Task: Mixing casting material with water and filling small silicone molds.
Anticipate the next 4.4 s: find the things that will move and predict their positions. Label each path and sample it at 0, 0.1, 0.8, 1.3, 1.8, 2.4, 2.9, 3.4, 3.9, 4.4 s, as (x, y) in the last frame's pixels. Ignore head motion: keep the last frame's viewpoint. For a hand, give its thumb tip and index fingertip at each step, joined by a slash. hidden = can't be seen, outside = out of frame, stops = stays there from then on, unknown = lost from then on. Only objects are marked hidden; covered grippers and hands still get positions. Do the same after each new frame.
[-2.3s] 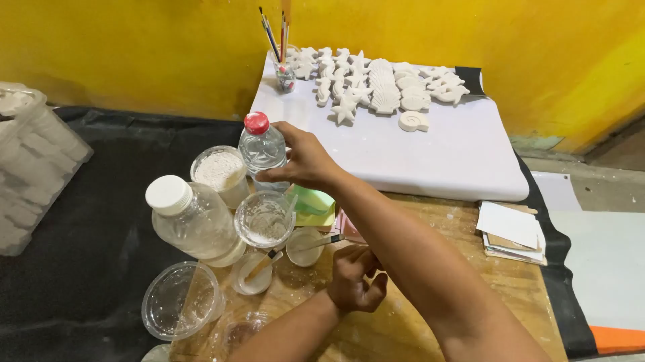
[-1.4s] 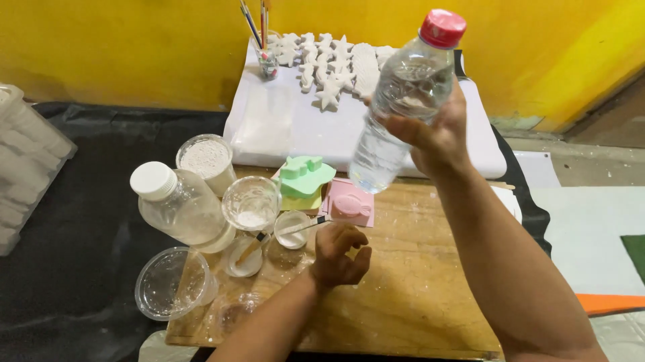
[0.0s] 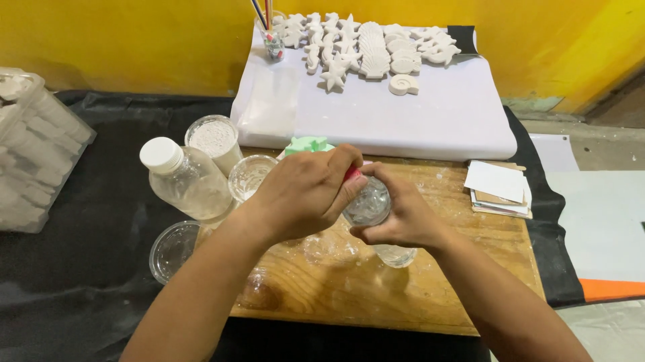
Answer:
clear ribbed water bottle: (375, 213) (374, 214) (369, 212) (369, 226) (364, 227) (363, 224) (364, 222) (364, 220) (360, 199) (365, 194)
red bottle cap: (353, 175) (351, 174) (343, 168) (316, 155) (300, 155) (299, 154) (298, 155) (302, 155) (321, 153) (339, 147)
left hand: (363, 177)/(353, 166) (364, 178)/(350, 165) (365, 165)/(333, 172) (329, 155)/(317, 142) (313, 158)/(301, 144) (312, 157)/(302, 144) (312, 158)/(302, 145) (316, 158)/(304, 145) (343, 158)/(317, 153) (365, 152)/(337, 148)
right hand: (351, 232)/(351, 175) (348, 231)/(347, 176) (342, 234)/(347, 178) (344, 241)/(337, 190) (337, 235)/(332, 193) (332, 233)/(328, 189) (332, 235)/(329, 189) (335, 229)/(330, 185) (332, 209)/(335, 155) (331, 192)/(357, 149)

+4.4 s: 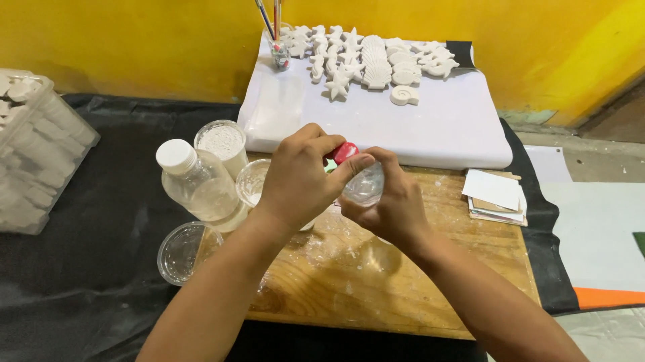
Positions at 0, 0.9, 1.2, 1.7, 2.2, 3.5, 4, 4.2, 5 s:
clear ribbed water bottle: (369, 199) (385, 216) (395, 233) (355, 84) (276, 100) (257, 133) stops
red bottle cap: (346, 154) (356, 174) (364, 192) (402, 15) (285, 46) (246, 96) stops
small mixing cup: (305, 224) (305, 224) (305, 224) (305, 224) (305, 224) (312, 213) (325, 214) (340, 215) (360, 216)
black-tipped stirring stick: (317, 206) (317, 206) (317, 206) (317, 206) (317, 206) (327, 208) (341, 209) (357, 212) (377, 216)
left hand: (371, 159)/(343, 154) (372, 191)/(375, 164) (378, 214)/(387, 174) (341, 237)/(322, 211) (323, 244)/(283, 221) (323, 231)/(295, 219) (335, 232)/(313, 212) (347, 235)/(326, 212) (362, 242)/(347, 205)
right hand: (336, 197)/(361, 156) (364, 241)/(338, 184) (400, 258)/(359, 232) (339, 79)/(370, 38) (254, 98)/(274, 50) (355, 133)/(351, 110) (359, 206)/(358, 177) (373, 193)/(366, 174) (379, 184)/(372, 164)

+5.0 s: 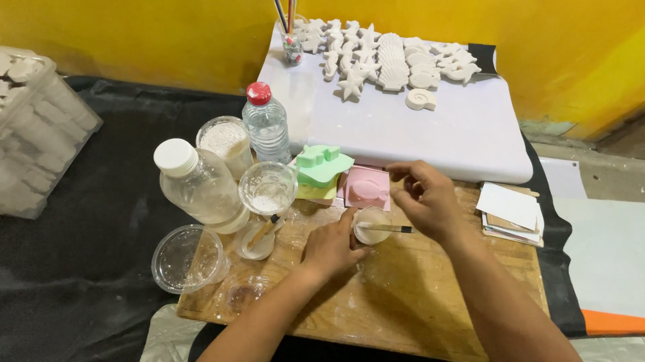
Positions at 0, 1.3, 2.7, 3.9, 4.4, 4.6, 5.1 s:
black-tipped stirring stick: (388, 227) (417, 204) stops
clear plastic cup with a little powder: (268, 188) (366, 190) (356, 204) (365, 212) (369, 211) (370, 208) (367, 200)
clear plastic spoon: (290, 175) (396, 180) (379, 217) (393, 202) (383, 209) (382, 208) (390, 200)
left hand: (371, 253)/(357, 212) (382, 229)/(328, 169) (352, 219)/(327, 184) (359, 211)/(339, 185) (357, 209)/(343, 185) (356, 210)/(343, 184) (365, 215)/(339, 181)
right hand: (393, 194)/(388, 172) (391, 180)/(384, 169) (399, 209)/(394, 206) (383, 207)/(384, 177) (398, 194)/(390, 202) (405, 198)/(397, 205) (418, 187)/(411, 192)

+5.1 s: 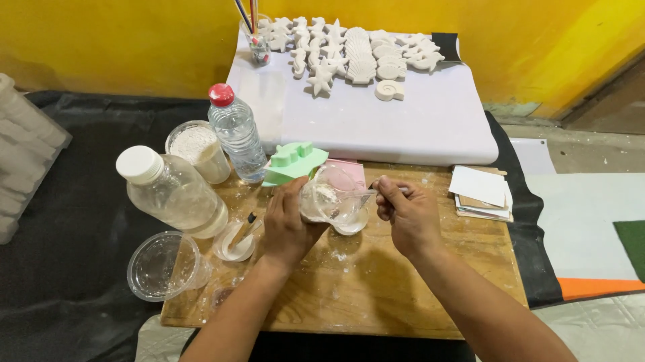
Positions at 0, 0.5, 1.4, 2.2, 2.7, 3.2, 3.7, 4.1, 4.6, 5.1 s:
clear plastic cup with a little powder: (331, 195) (331, 196) (306, 201) (301, 200) (304, 204) (319, 216) (324, 217) (322, 211) (320, 209) (312, 204)
clear plastic spoon: (358, 193) (357, 195) (379, 191) (377, 215) (369, 226) (340, 221) (340, 211) (344, 206) (345, 203) (365, 197)
left hand: (335, 210)/(306, 179) (335, 214)/(305, 182) (325, 215)/(284, 188) (324, 214)/(279, 185) (323, 214)/(282, 187) (324, 221)/(296, 196) (322, 217)/(299, 196) (320, 216)/(294, 194) (323, 216)/(295, 194) (322, 222)/(289, 191)
right hand: (383, 178)/(378, 183) (381, 179)/(375, 185) (417, 175)/(412, 182) (390, 210)/(388, 215) (377, 229)/(377, 228) (347, 219)/(346, 218) (354, 201)/(349, 209) (371, 192)/(364, 198) (374, 187)/(367, 193) (402, 185)/(397, 189)

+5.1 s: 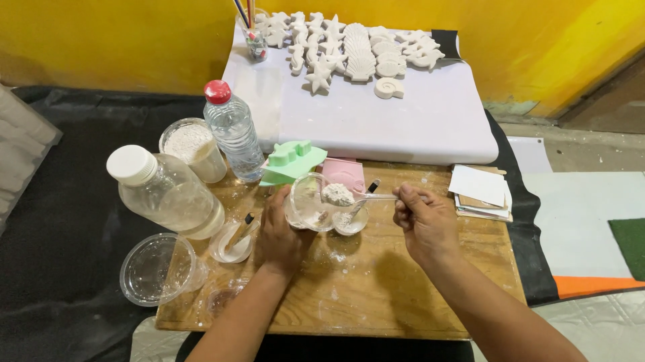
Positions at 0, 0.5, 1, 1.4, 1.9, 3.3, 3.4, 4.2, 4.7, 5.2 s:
clear plastic cup with a little powder: (312, 202) (307, 200) (306, 199) (309, 202) (319, 217) (318, 208) (317, 207) (294, 198) (296, 200) (301, 202)
clear plastic spoon: (367, 196) (387, 205) (376, 218) (378, 208) (331, 221) (345, 205) (345, 204) (385, 207) (370, 229) (322, 191)
left hand: (322, 220)/(288, 189) (319, 214)/(283, 188) (319, 217)/(284, 188) (318, 222)/(284, 188) (320, 217)/(294, 194) (323, 216)/(293, 192) (324, 215)/(292, 191) (321, 205)/(269, 186) (319, 207)/(274, 191) (321, 223)/(280, 199)
right hand: (404, 184)/(399, 188) (420, 193)/(415, 198) (385, 224)/(382, 223) (398, 212)/(396, 215) (340, 221)/(336, 219) (372, 194)/(367, 199) (374, 192)/(369, 198) (413, 203)/(408, 205) (381, 239)/(379, 240) (335, 169)/(336, 176)

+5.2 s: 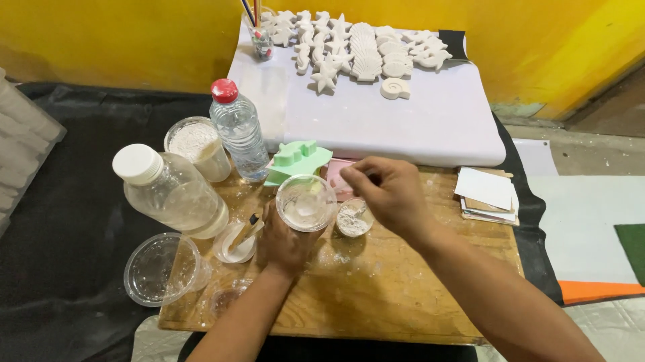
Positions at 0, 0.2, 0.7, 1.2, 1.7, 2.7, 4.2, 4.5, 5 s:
black-tipped stirring stick: (370, 202) (369, 204) (365, 208) (365, 209) (365, 210) (367, 209) (362, 211) (368, 208) (355, 211)
clear plastic cup with a little powder: (305, 203) (300, 202) (294, 201) (296, 202) (297, 201) (291, 198) stops
clear plastic spoon: (329, 193) (318, 189) (316, 186) (319, 189) (320, 187) (317, 184) stops
left hand: (325, 224)/(284, 200) (327, 217)/(280, 198) (320, 213)/(263, 196) (329, 208)/(268, 186) (322, 215)/(276, 201) (317, 222)/(269, 204) (367, 241)/(336, 201) (361, 242)/(336, 199) (357, 248)/(338, 202)
right hand: (342, 171)/(343, 177) (316, 187)/(326, 154) (365, 200)/(369, 204) (359, 207)/(359, 206) (361, 207)/(360, 207) (365, 206)/(364, 205) (362, 209)/(356, 207) (365, 208)/(365, 213) (348, 210)/(348, 211)

